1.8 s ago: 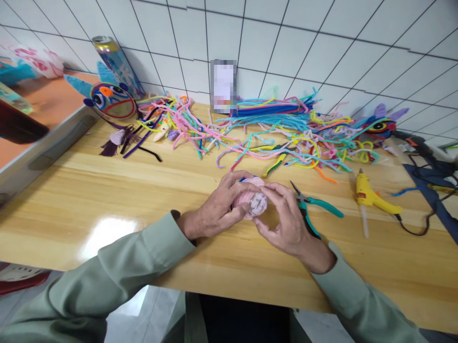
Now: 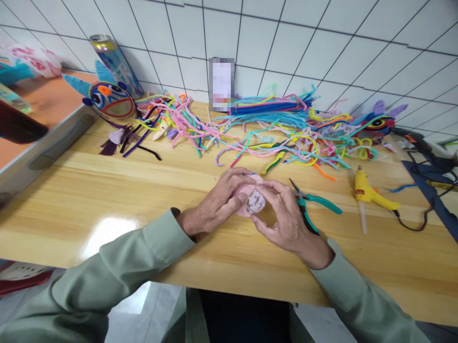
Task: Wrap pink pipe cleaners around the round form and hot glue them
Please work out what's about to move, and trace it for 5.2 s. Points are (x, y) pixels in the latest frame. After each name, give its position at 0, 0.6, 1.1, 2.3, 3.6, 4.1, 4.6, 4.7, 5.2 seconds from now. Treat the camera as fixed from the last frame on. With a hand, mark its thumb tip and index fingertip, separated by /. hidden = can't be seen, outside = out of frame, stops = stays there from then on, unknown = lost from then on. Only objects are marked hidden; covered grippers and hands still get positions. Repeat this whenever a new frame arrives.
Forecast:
left hand: (247, 198)/(262, 184) (246, 196)/(259, 185) (246, 193)/(257, 185) (248, 188)/(251, 188) (248, 192)/(259, 183) (247, 191)/(260, 182) (247, 190)/(262, 179) stops

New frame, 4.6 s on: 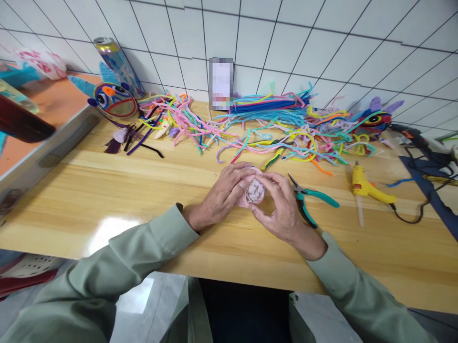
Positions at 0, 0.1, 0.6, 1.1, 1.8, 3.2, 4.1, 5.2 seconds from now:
left hand: (247, 184)/(261, 174) (246, 185)/(261, 173) (244, 186)/(261, 173) (251, 202)/(261, 171) (247, 187)/(263, 178) (245, 182)/(259, 176) (226, 146)/(220, 173) (215, 150)/(212, 165)

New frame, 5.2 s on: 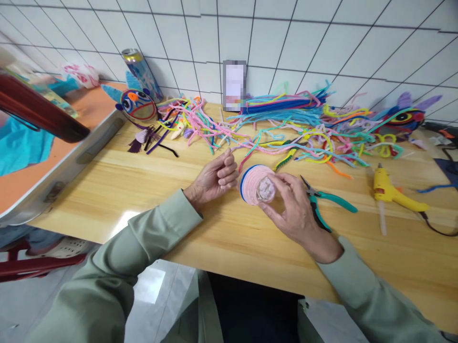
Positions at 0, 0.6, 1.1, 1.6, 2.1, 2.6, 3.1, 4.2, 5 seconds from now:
pink pipe-cleaner-wrapped round form: (258, 185) (270, 191) (263, 194) stops
left hand: (226, 151)/(224, 165) (266, 195)/(261, 255) (266, 200)/(261, 257) (269, 203)/(260, 259) (269, 203)/(259, 259) (268, 202)/(259, 260) (270, 203)/(259, 258) (272, 203)/(259, 262) (302, 290)/(269, 279)
right hand: (260, 201)/(267, 174) (274, 204)/(272, 201) (274, 206)/(268, 206) (276, 207)/(269, 208) (276, 207)/(269, 209) (278, 203)/(271, 209) (271, 207)/(272, 212) (279, 208)/(273, 214) (285, 195)/(288, 194)

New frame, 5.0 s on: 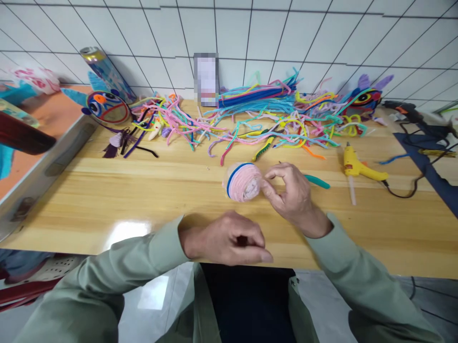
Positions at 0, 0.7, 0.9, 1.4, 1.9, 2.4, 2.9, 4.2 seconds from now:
left hand: (277, 260)/(251, 257) (240, 191)/(237, 162) (245, 182)/(242, 162) (240, 179)/(239, 163) (238, 176)/(237, 164) (238, 182)/(232, 158) (237, 180)/(233, 162) (239, 187)/(233, 165)
right hand: (261, 180)/(263, 179) (253, 189)/(249, 173) (251, 188)/(248, 172) (242, 198)/(241, 171) (241, 196)/(238, 170) (240, 196)/(247, 160) (243, 195)/(244, 165) (246, 195)/(243, 167)

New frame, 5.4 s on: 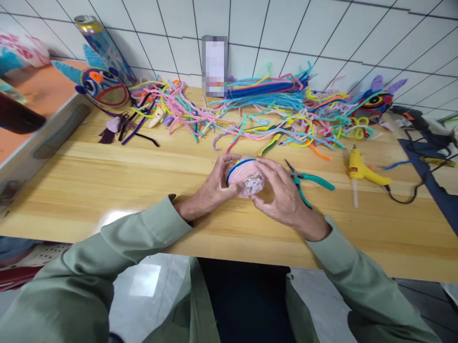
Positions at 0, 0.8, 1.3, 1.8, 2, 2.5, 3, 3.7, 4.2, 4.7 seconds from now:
pink pipe-cleaner-wrapped round form: (245, 177) (245, 178) (245, 178) (245, 177) (245, 178) (245, 174) (245, 173) (251, 172) stops
left hand: (248, 186)/(241, 161) (249, 186)/(241, 161) (246, 186)/(240, 161) (244, 180)/(241, 161) (243, 175)/(239, 160) (238, 166)/(237, 160) (244, 178)/(240, 153) (250, 179)/(244, 154) (255, 172)/(250, 151) (252, 177)/(250, 154)
right hand: (253, 192)/(252, 160) (254, 192)/(252, 161) (252, 193)/(251, 161) (253, 192)/(251, 160) (252, 193)/(250, 160) (251, 189)/(252, 157) (254, 188)/(252, 157) (265, 175)/(267, 150) (397, 156)/(394, 151) (391, 171)/(380, 168)

